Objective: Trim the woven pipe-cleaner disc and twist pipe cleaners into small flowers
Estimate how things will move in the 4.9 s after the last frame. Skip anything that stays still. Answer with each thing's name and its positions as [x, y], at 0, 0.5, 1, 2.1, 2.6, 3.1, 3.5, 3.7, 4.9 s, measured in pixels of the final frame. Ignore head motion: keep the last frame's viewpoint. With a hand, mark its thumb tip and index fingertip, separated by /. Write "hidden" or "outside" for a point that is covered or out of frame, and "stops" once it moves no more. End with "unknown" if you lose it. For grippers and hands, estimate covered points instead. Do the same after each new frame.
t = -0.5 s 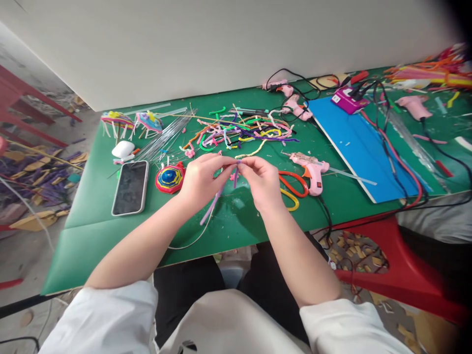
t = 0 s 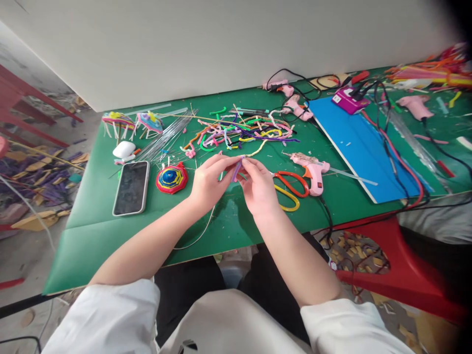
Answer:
light purple pipe cleaner: [237, 170] [231, 164] [229, 158] [271, 99] [284, 106] [305, 113] [245, 126] [211, 125] [200, 140]
left hand: [238, 168]/[243, 159] [238, 166]/[240, 158] [235, 164]/[234, 165] [241, 166]/[237, 168] [236, 161]/[234, 163] [239, 163]/[238, 168] [240, 165]/[237, 168] [237, 167]/[238, 166] [236, 161]/[234, 163]

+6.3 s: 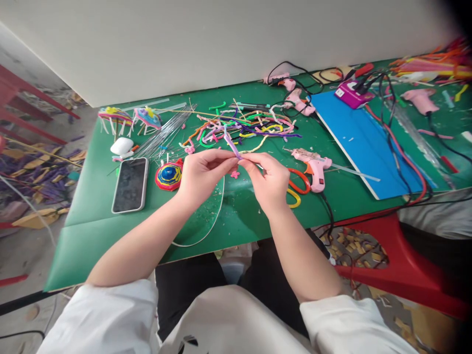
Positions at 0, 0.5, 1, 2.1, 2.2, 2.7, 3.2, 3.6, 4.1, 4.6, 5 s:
light purple pipe cleaner: [234, 150] [234, 152] [224, 186] [236, 153] [235, 156] [233, 157] [231, 165] [220, 186] [219, 194] [218, 197] [222, 186]
left hand: [238, 161]/[239, 159] [237, 161]/[237, 159] [238, 163]/[235, 166] [234, 166]/[238, 144] [233, 167]/[239, 145] [237, 158]/[236, 161] [235, 154]/[237, 160] [235, 156]/[232, 162] [227, 155]/[228, 153] [229, 163]/[235, 163] [232, 163]/[236, 162]
right hand: [242, 162]/[238, 158] [244, 158]/[242, 162] [241, 160]/[239, 163] [237, 160]/[236, 161] [237, 160]/[236, 163] [234, 164]/[236, 166] [236, 164]/[237, 166] [235, 164]/[237, 164] [231, 170]/[232, 170] [233, 170]/[233, 169] [234, 167]/[235, 167]

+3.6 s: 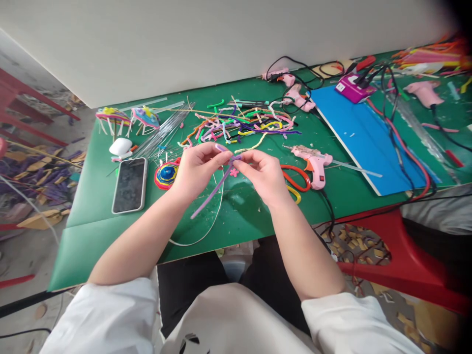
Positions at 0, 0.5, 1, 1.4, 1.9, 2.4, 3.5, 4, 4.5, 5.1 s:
light purple pipe cleaner: [218, 185] [217, 193] [216, 196] [220, 185] [219, 190] [219, 188] [222, 189] [220, 190] [220, 190] [223, 187]
left hand: [232, 154]/[230, 160] [225, 153]/[225, 152] [227, 161]/[233, 161] [229, 161]/[234, 160] [230, 163]/[234, 152] [229, 161]/[233, 159] [232, 157]/[231, 158] [231, 159]/[232, 161] [233, 157]/[232, 162] [235, 161]/[235, 153]
right hand: [233, 162]/[235, 162] [229, 168]/[230, 168] [230, 168]/[231, 167] [232, 165]/[233, 165] [230, 167]/[231, 169] [231, 165]/[232, 166] [233, 160]/[232, 159] [230, 161]/[233, 163] [230, 160]/[232, 161] [239, 154]/[236, 157]

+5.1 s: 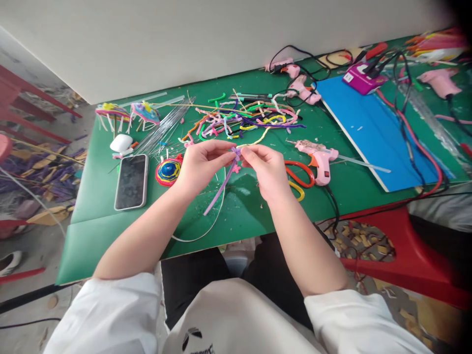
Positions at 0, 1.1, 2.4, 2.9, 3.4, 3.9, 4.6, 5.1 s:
light purple pipe cleaner: [224, 183] [233, 154] [200, 179] [191, 173] [179, 154] [183, 135] [180, 136] [183, 132]
left hand: [237, 156]/[237, 148] [237, 163]/[237, 138] [244, 162]/[239, 157] [239, 158]/[233, 158] [241, 159]/[237, 159] [237, 155]/[234, 152] [241, 158]/[238, 156] [244, 159]/[243, 154]

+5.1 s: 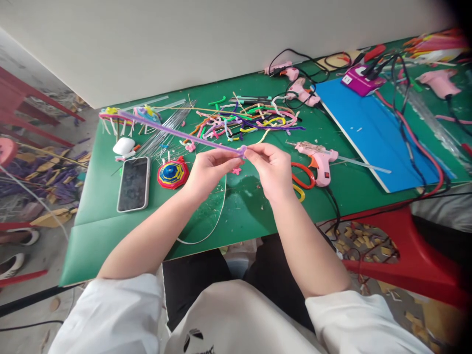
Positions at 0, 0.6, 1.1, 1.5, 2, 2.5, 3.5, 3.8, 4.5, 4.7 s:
light purple pipe cleaner: [184, 136] [194, 128] [190, 123] [232, 111] [254, 129] [300, 140] [290, 138] [287, 140] [277, 113] [253, 111]
left hand: [244, 161]/[243, 156] [243, 161]/[240, 159] [232, 152]/[232, 149] [234, 156]/[233, 155] [234, 158]/[238, 154] [234, 160]/[236, 155] [238, 160]/[239, 156] [238, 160]/[237, 154] [237, 158]/[225, 146] [238, 158]/[225, 149]
right hand: [244, 151]/[242, 150] [243, 151]/[242, 154] [240, 153]/[240, 157] [232, 165]/[233, 171] [227, 170]/[226, 171] [239, 158]/[235, 152] [244, 155]/[242, 155] [245, 154]/[240, 154] [245, 153]/[242, 156] [246, 157]/[237, 156]

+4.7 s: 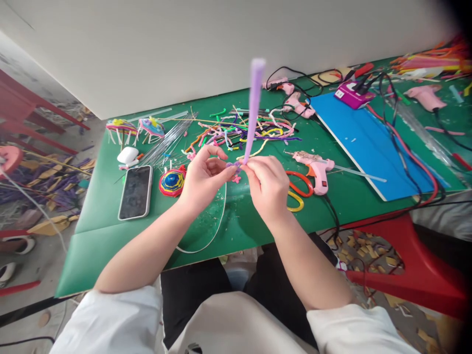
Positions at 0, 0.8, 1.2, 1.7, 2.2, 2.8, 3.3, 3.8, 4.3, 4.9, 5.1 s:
light purple pipe cleaner: [251, 126] [194, 164] [195, 164] [194, 152] [191, 155] [189, 152] [192, 149] [196, 147] [191, 149] [195, 145] [204, 138]
left hand: [238, 169]/[226, 160] [238, 165]/[232, 166] [238, 164]/[230, 163] [235, 164]/[228, 160] [238, 168]/[225, 164] [238, 171]/[227, 162] [241, 175]/[228, 163] [244, 179]/[228, 165] [240, 171]/[231, 155] [239, 174]/[234, 143] [237, 176]/[233, 141]
right hand: [246, 167]/[237, 166] [246, 168]/[229, 160] [246, 167]/[240, 153] [242, 170]/[238, 161] [243, 166]/[247, 154] [243, 168]/[245, 156] [241, 170]/[246, 159] [243, 168]/[247, 158] [245, 166]/[245, 155] [238, 170]/[236, 164] [237, 169]/[236, 168]

